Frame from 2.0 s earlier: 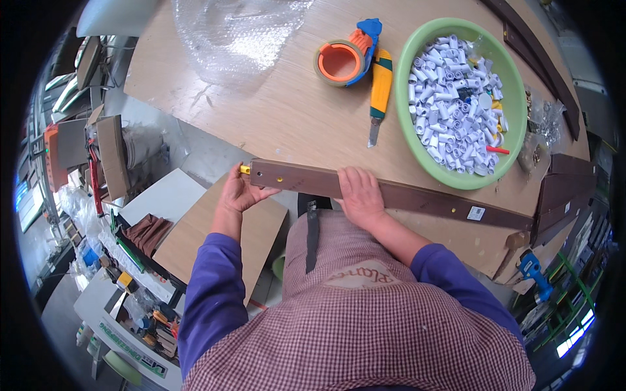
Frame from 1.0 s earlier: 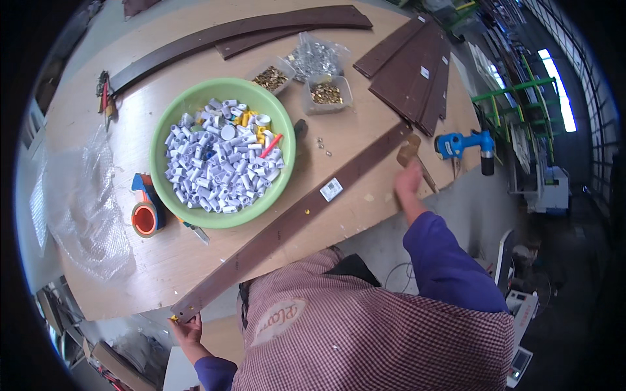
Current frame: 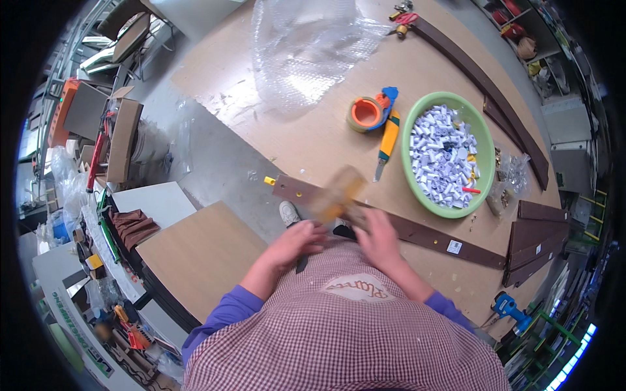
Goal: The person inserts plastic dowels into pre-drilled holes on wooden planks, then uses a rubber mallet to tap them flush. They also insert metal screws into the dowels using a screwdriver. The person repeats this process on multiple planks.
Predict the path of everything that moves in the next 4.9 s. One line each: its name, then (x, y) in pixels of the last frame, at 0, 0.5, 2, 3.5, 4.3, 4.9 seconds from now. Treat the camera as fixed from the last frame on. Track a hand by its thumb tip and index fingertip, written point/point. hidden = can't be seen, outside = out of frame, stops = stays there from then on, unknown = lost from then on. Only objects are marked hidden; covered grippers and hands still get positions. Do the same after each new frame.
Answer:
long brown plank with label: (403, 229) (386, 223) (406, 229) stops
rubber mallet with wooden handle: (344, 200) (189, 193) (259, 141) (292, 116) stops
black-handled screwdriver: (340, 189) (282, 188) (389, 206) (370, 267) hidden hidden
left hand: (304, 219)/(316, 218) (202, 198)/(203, 200) (256, 144)/(261, 144) (426, 228)/(426, 227) (477, 204)/(474, 212) (515, 146)/(511, 143)
right hand: (359, 235)/(362, 214) (335, 198)/(344, 174) (335, 198)/(340, 180) (458, 215)/(462, 212) (497, 219)/(493, 224) (469, 230)/(468, 235)

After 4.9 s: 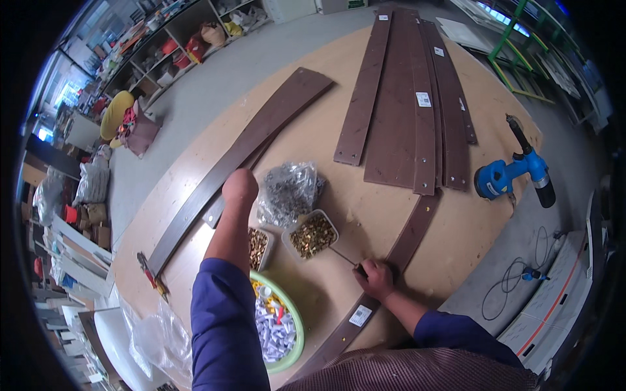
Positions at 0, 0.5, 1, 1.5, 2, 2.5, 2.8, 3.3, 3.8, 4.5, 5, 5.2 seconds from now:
left hand: (252, 179)/(251, 181) (286, 194)/(270, 186) (261, 185)/(260, 186) (277, 272)/(281, 282) (291, 374)/(308, 370) outside outside outside outside outside outside outside
right hand: (354, 271)/(362, 268) (348, 276)/(356, 272) (347, 274)/(354, 269) (341, 275)/(348, 270) (309, 390)/(308, 385) outside outside outside outside outside outside outside

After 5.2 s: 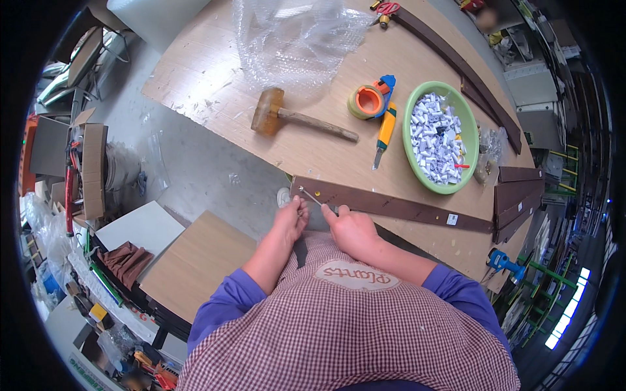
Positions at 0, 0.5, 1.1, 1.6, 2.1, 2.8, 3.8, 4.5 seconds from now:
long brown plank with label: (401, 208) (404, 210) (413, 213) (409, 211) (409, 211) (409, 211) (409, 211) (400, 207)
handful of small metal screws: hidden hidden hidden (295, 208) (297, 211) (301, 214) (313, 205) hidden
left hand: (294, 194)/(298, 196) (298, 184)/(296, 186) (296, 181)/(295, 183) (286, 187)/(298, 200) (301, 190)/(305, 201) (295, 200)/(304, 201) (313, 188)/(317, 190) (319, 190)/(314, 197)
right hand: (337, 227)/(328, 207) (315, 210)/(315, 205) (353, 203)/(349, 193) (353, 226)/(349, 211) (348, 205)/(345, 198) (354, 230)/(349, 216) (358, 215)/(349, 201) (330, 208)/(330, 200)

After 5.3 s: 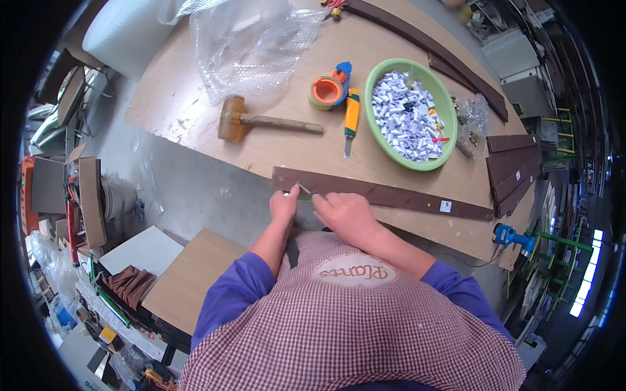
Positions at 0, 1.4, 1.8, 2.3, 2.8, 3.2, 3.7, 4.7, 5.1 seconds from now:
long brown plank with label: (391, 196) (395, 197) (389, 196) (389, 194) (389, 194) (389, 194) (398, 195) (414, 197) (414, 197)
left hand: (296, 186)/(289, 191) (278, 180)/(282, 190) (282, 182)/(284, 191) (283, 186)/(284, 192) (253, 176)/(256, 184) (310, 185)/(312, 178) (371, 175)/(374, 181) (392, 188)/(395, 192) (393, 187)/(397, 188)
right hand: (319, 211)/(319, 199) (330, 203)/(334, 188) (315, 200)/(319, 194) (303, 187)/(302, 184) (351, 208)/(354, 197) (428, 223)/(429, 221) (440, 214)/(445, 214) (448, 222)/(448, 223) (443, 226)/(445, 226)

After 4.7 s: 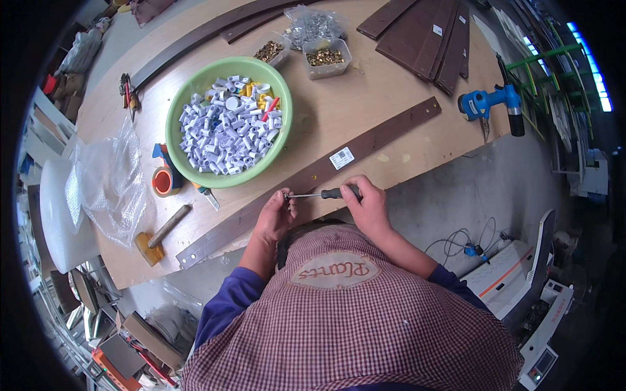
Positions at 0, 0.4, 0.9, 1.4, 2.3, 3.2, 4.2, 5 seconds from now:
long brown plank with label: (308, 179) (308, 179) (308, 179) (308, 179) (308, 179) (303, 179) (326, 166) (352, 145)
handful of small metal screws: (287, 201) (292, 201) (306, 198) (312, 197) (321, 194) hidden hidden hidden
left hand: (278, 191)/(286, 190) (284, 186)/(292, 179) (300, 184)/(306, 181) (302, 182)/(310, 180) (316, 182)/(325, 179) (295, 188)/(296, 184) (277, 203)/(269, 183) (362, 134)/(367, 138)
right hand: (341, 188)/(349, 186) (338, 198)/(345, 193) (350, 208)/(354, 203) (353, 204)/(355, 204) (341, 205)/(349, 201) (329, 185)/(331, 182) (401, 161)/(401, 157) (435, 132)/(438, 134)

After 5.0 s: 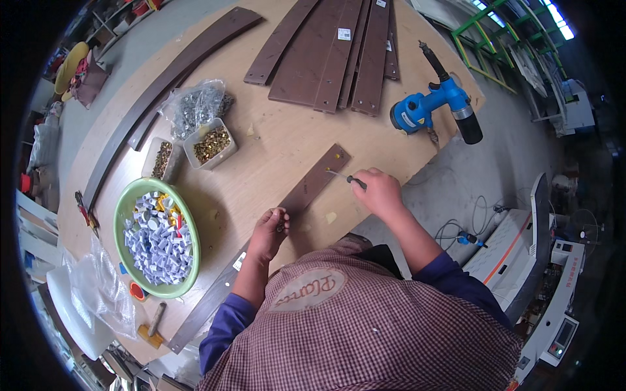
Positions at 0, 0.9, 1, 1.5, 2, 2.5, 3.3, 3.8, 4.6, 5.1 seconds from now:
handful of small metal screws: hidden (278, 206) (279, 205) (293, 206) hidden hidden hidden (293, 207) (289, 206) (288, 201)
left hand: (276, 210)/(283, 211) (269, 201)/(279, 199) (270, 200)/(280, 198) (284, 193)/(293, 191) (325, 172)/(336, 170) (304, 207)/(308, 208) (292, 198)/(296, 192) (289, 196)/(292, 186) (285, 193)/(295, 191) (280, 189)/(290, 188)
right hand: (354, 183)/(360, 182) (334, 206)/(334, 200) (334, 209)/(334, 203) (337, 224)/(336, 215) (362, 199)/(360, 186) (357, 167)/(356, 165) (374, 172)/(366, 162) (346, 213)/(343, 198) (339, 224)/(336, 208) (336, 224)/(332, 208)

